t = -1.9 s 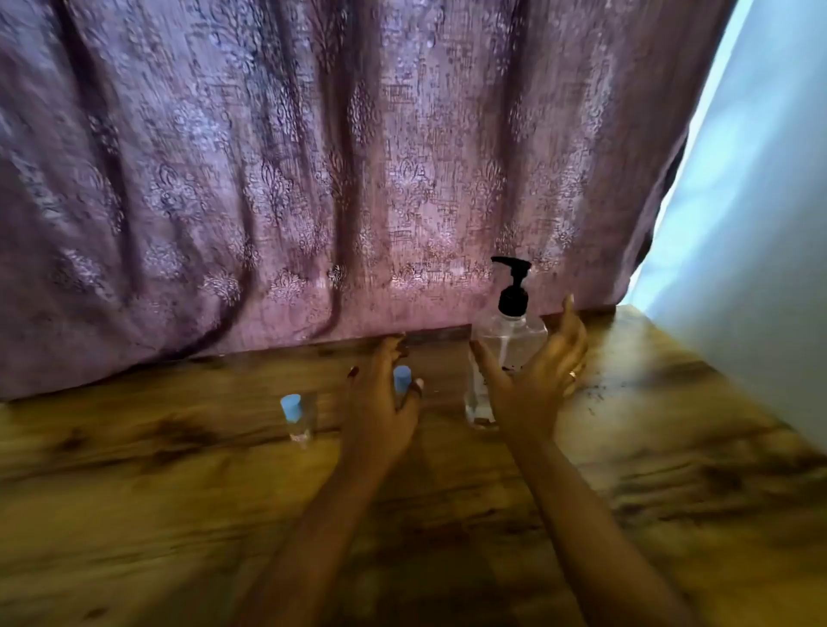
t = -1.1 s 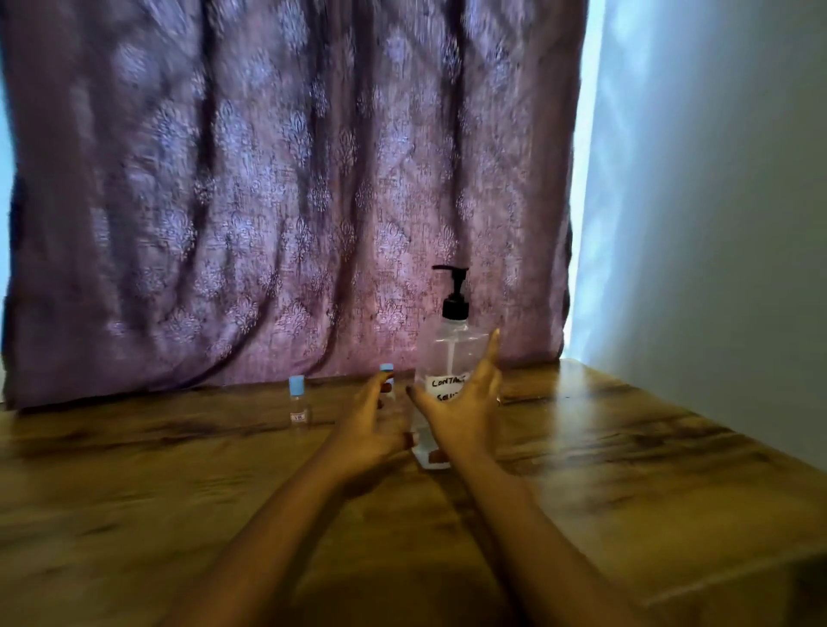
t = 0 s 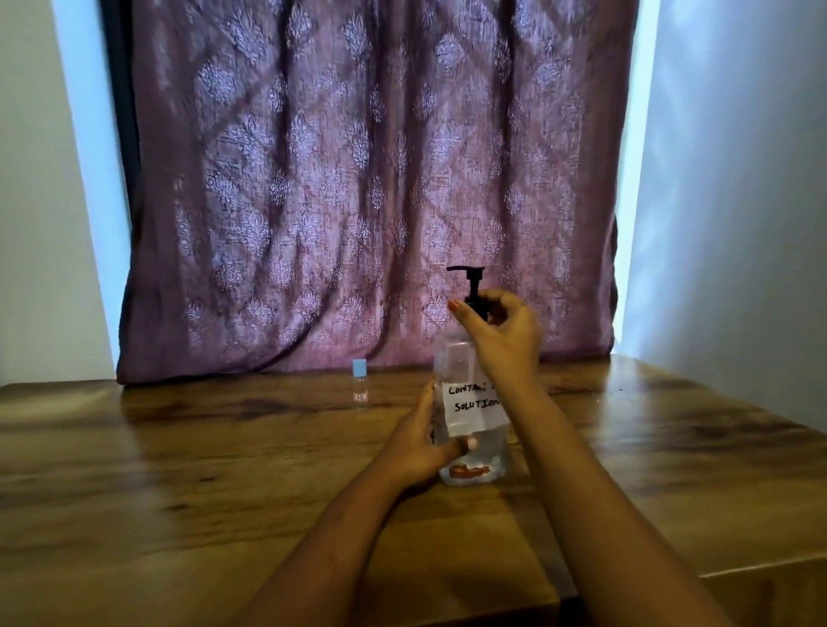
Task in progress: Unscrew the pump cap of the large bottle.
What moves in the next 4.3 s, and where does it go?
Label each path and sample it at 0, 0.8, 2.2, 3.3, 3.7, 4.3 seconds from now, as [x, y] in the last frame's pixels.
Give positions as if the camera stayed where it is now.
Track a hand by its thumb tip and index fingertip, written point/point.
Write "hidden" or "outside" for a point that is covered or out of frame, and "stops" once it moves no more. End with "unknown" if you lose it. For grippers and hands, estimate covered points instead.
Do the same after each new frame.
left hand: [477, 441]/[460, 382] [471, 435]/[454, 378] [487, 437]/[441, 363] [461, 400]/[445, 361] stops
right hand: [451, 300]/[471, 295] [455, 309]/[471, 293] [469, 301]/[476, 290] [450, 295]/[463, 285] [461, 295]/[460, 288] [437, 293]/[457, 287]

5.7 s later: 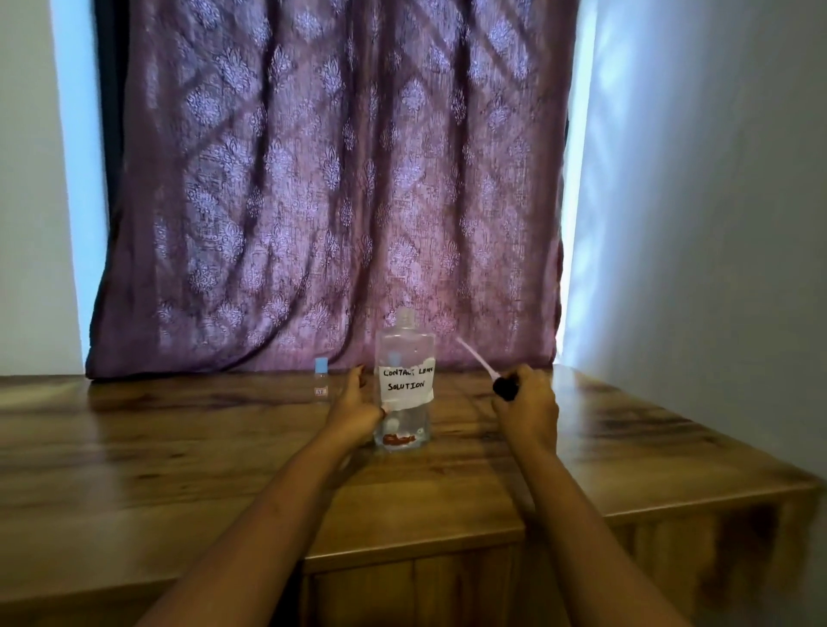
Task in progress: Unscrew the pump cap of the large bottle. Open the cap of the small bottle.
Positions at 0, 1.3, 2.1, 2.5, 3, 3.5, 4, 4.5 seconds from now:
large clear labelled bottle: [404, 384] [407, 386] [459, 381] stops
black pump cap with tube: [504, 385] hidden hidden hidden [494, 443] stops
small clear bottle: hidden hidden [394, 383] [394, 383] [392, 378] [381, 381] [372, 409] [366, 421]
small light blue cap: hidden hidden [394, 364] [394, 364] [394, 362] [382, 363] [373, 383] [366, 394]
left hand: [392, 410]/[365, 361] [380, 414]/[380, 388] [398, 412]/[404, 389] [359, 399]/[361, 378] [318, 388]/[322, 369] [327, 405]/[329, 383] [371, 434]/[374, 407] [367, 449]/[376, 422]
right hand: [496, 396]/[507, 387] [393, 417]/[415, 372] [432, 399]/[479, 375] [442, 356]/[506, 328] [388, 382]/[398, 353] [371, 376]/[383, 370] [354, 411]/[359, 395] [358, 402]/[363, 390]

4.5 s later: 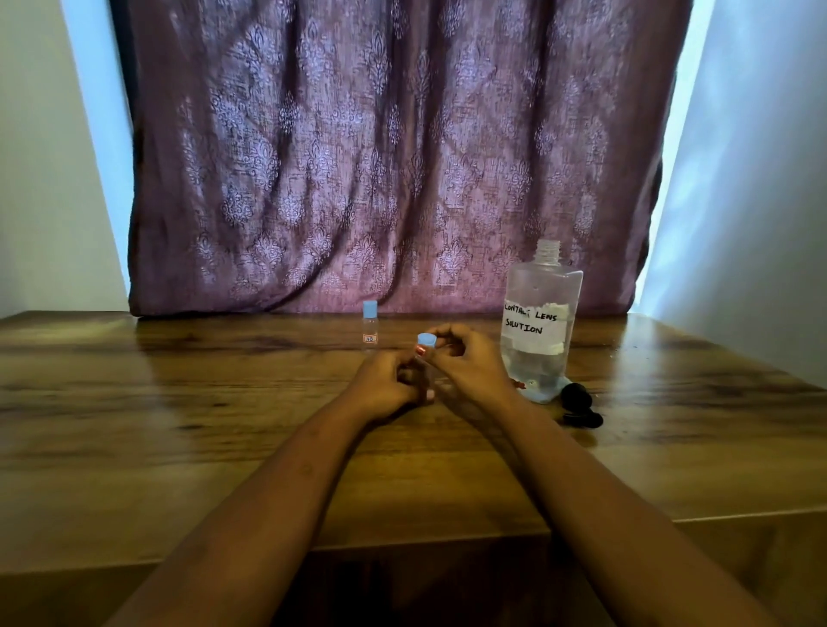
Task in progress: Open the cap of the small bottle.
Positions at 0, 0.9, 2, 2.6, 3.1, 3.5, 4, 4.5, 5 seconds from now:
small light blue cap: [426, 341] [424, 345] [424, 345] [424, 342] [423, 343] [423, 341] [424, 341] [456, 333] [450, 392]
right hand: [418, 350]/[422, 336] [406, 355]/[417, 331] [419, 345]/[407, 325] [414, 346]/[414, 329] [420, 346]/[408, 323] [418, 345]/[412, 319] [410, 346]/[407, 325] [444, 339]/[449, 312] [453, 404]/[445, 382]

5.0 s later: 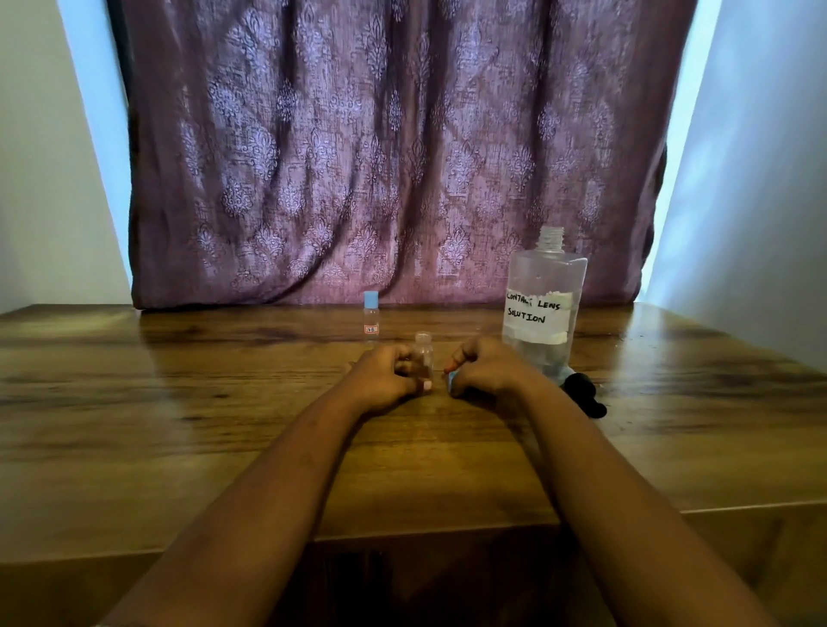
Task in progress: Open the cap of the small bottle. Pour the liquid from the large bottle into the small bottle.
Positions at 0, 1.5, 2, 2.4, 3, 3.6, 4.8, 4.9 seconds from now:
large clear labelled bottle: [541, 312] [507, 324] [510, 326] [508, 324] [509, 321] [512, 316] [516, 310] [516, 310]
left hand: [429, 390]/[431, 368] [445, 351]/[436, 336] [440, 351]/[435, 340] [436, 350]/[436, 338] stops
right hand: [455, 393]/[447, 371] [485, 344]/[498, 294] [491, 340]/[492, 296] [495, 337]/[484, 296] [496, 337]/[484, 296] [493, 330]/[484, 295] [501, 325]/[482, 292] [501, 325]/[482, 292]

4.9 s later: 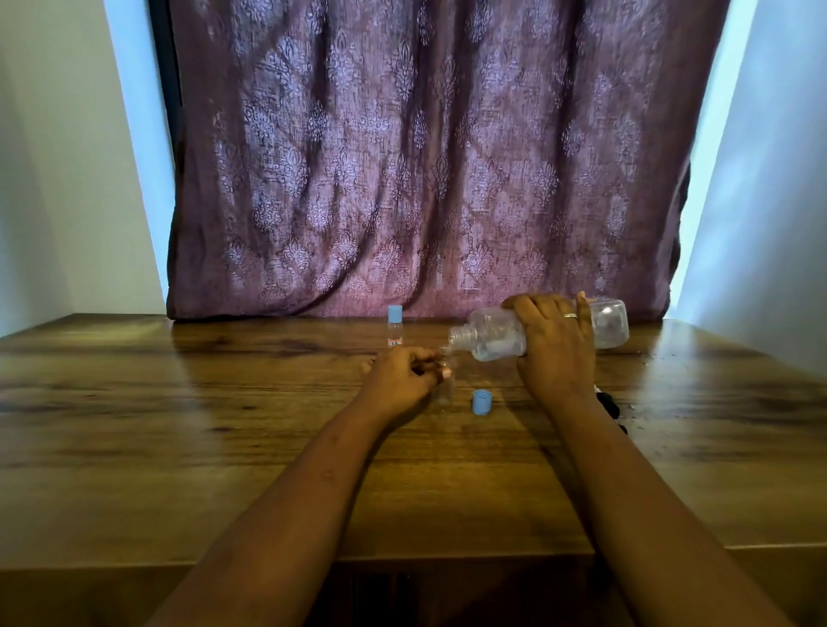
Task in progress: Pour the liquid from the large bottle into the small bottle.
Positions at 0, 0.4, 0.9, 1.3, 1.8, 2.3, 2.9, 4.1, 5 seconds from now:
left hand: [457, 368]/[459, 355] [459, 368]/[459, 354] [457, 369]/[456, 354] [454, 367]/[452, 365] [455, 369]/[450, 366] [457, 369]/[459, 355] [456, 370]/[460, 356] [447, 398]/[433, 349] [447, 405]/[438, 352]

